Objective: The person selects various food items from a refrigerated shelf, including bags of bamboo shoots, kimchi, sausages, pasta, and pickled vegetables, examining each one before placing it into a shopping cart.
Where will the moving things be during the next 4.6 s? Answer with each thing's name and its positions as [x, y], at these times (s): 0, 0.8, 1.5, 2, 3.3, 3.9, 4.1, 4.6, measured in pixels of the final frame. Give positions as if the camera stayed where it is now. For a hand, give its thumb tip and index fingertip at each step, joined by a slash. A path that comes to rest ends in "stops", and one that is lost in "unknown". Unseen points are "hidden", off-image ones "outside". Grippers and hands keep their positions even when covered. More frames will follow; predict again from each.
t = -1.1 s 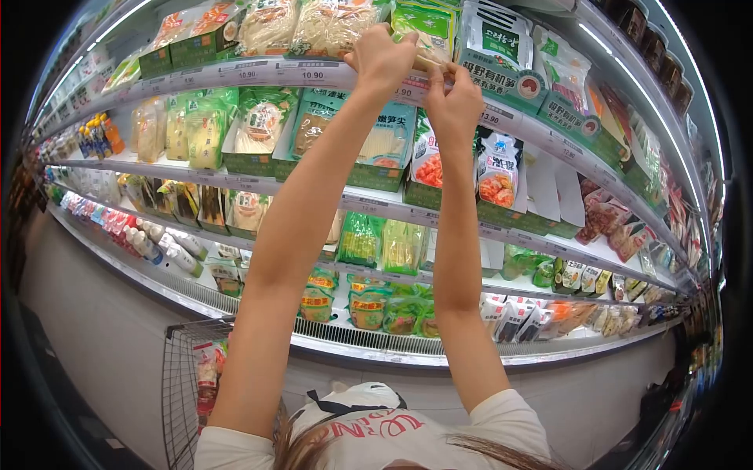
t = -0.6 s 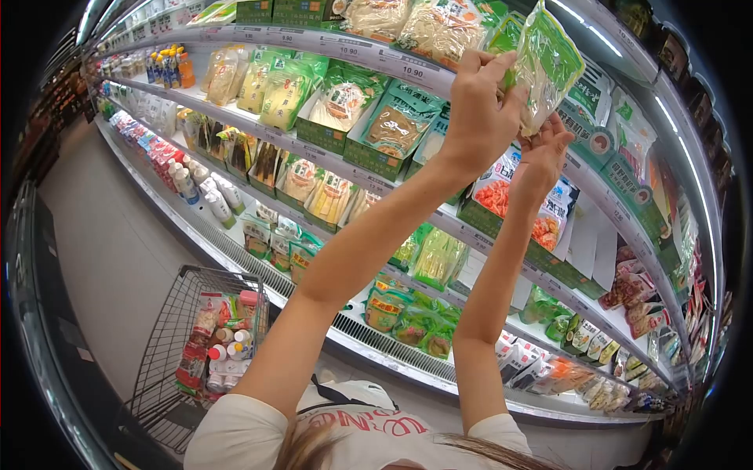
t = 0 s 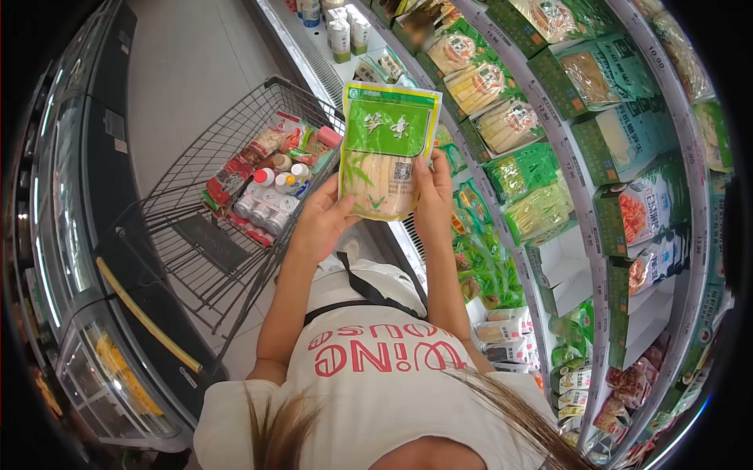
green and yellow bag of bamboo shoots: [387, 150] [307, 175] [235, 183] [199, 146] stops
wire shopping cart with yellow handle: [229, 211] [229, 211] [229, 211] [212, 214] [223, 145] [232, 95] outside outside
left hand: [355, 196]/[359, 168] [256, 201]/[255, 193] [214, 195]/[204, 191] [277, 245]/[277, 231] [256, 193]/[261, 191] [270, 148]/[271, 136] [456, 20]/[478, 1] unknown
right hand: [422, 157]/[413, 151] [302, 164]/[299, 162] [228, 189]/[230, 186] [277, 220]/[280, 213] [260, 175]/[261, 168] [507, 7]/outside unknown

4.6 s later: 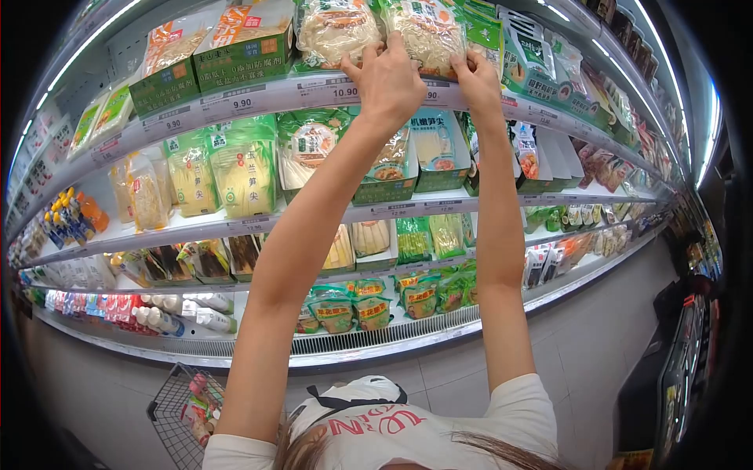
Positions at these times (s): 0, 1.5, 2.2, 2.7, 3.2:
green-topped bag of shredded bamboo shoots: [425, 33] [210, 384] [223, 467] [214, 464] [214, 464]
wire shopping cart with yellow handle: [191, 417] [191, 417] [191, 417] outside outside
left hand: [411, 65]/[395, 40] [222, 417]/[214, 409] outside [241, 454]/[243, 452] [273, 447]/[266, 448]
right hand: [452, 58]/[459, 54] [222, 368]/[225, 371] [229, 467]/[229, 462] [246, 455]/[243, 454] [242, 445]/[243, 443]

